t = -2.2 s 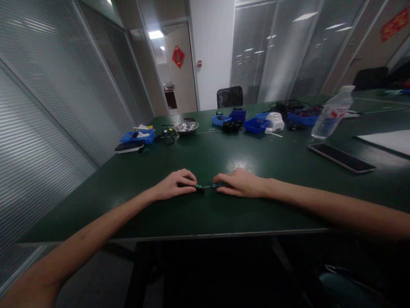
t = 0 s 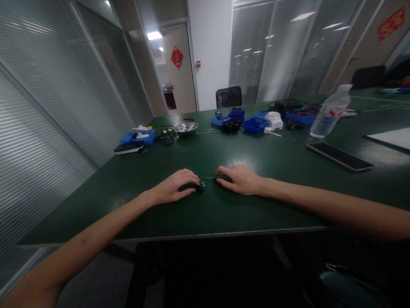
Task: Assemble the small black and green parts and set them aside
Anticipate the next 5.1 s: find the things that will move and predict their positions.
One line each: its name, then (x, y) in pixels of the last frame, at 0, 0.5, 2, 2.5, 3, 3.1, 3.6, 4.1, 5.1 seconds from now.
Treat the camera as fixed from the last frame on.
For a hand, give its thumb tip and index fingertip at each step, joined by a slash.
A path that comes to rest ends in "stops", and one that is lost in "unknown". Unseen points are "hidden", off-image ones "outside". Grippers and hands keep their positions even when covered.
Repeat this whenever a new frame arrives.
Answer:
small black and green part: (199, 187) (198, 188) (197, 188) (165, 153) (111, 156) (106, 160) (107, 165) hidden hidden
left hand: (194, 192)/(201, 187) (193, 192)/(203, 189) (193, 191)/(203, 185) (164, 158)/(167, 150) (117, 158)/(115, 155) (112, 162)/(110, 159) (113, 166)/(111, 167) (112, 164)/(111, 166) (111, 164)/(109, 164)

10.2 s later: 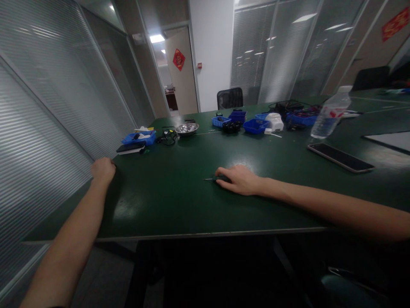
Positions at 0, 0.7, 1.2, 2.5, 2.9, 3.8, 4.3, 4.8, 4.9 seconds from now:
small black and green part: hidden hidden hidden hidden hidden hidden (126, 156) (198, 178) (204, 180)
left hand: (114, 165)/(113, 167) (113, 165)/(109, 168) (117, 164)/(112, 167) (117, 162)/(113, 165) (117, 164)/(112, 167) (118, 166)/(116, 166) (133, 159)/(129, 156) (200, 181)/(202, 171) (206, 184)/(208, 173)

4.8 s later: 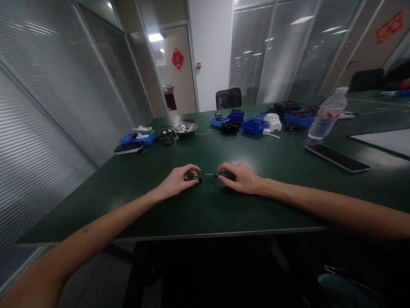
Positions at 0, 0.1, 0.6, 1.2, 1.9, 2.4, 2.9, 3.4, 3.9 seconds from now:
small black and green part: (197, 179) (202, 180) (202, 181) (201, 182) (201, 183) (205, 184) stops
left hand: (199, 181)/(201, 172) (205, 184)/(207, 173) (202, 184)/(202, 181) (201, 184)/(202, 182) (202, 185)/(202, 183) (206, 187)/(205, 186) (205, 188)/(209, 180) (192, 190)/(209, 177) (195, 190)/(210, 179)
right hand: (219, 179)/(217, 173) (220, 179)/(218, 174) (219, 181)/(219, 179) (219, 183)/(218, 180) (218, 185)/(216, 180) (217, 186)/(214, 181) (216, 187)/(213, 182) (217, 186)/(215, 181) (219, 178)/(218, 175)

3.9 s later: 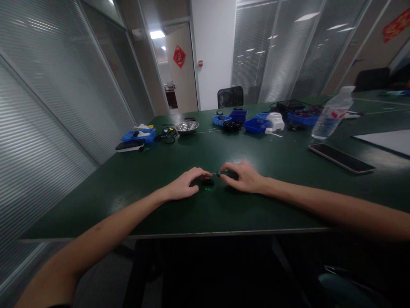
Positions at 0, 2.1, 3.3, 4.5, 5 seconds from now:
small black and green part: (208, 181) (207, 183) (175, 165) (117, 166) (117, 166)

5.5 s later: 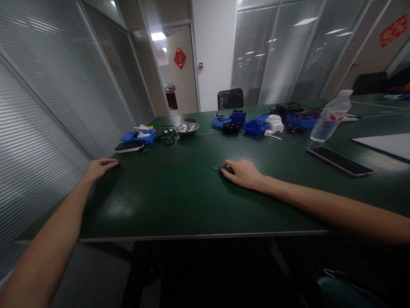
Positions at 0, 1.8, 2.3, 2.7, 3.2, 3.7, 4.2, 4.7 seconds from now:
small black and green part: (116, 166) (114, 166) (115, 167) (114, 167) (114, 166) (114, 166) (115, 166) (154, 157)
left hand: (119, 163)/(116, 162) (115, 164)/(114, 164) (115, 165)/(113, 166) (116, 165)/(113, 166) (116, 164)/(113, 166) (117, 164)/(113, 166) (119, 166)/(110, 165) (154, 159)/(153, 156)

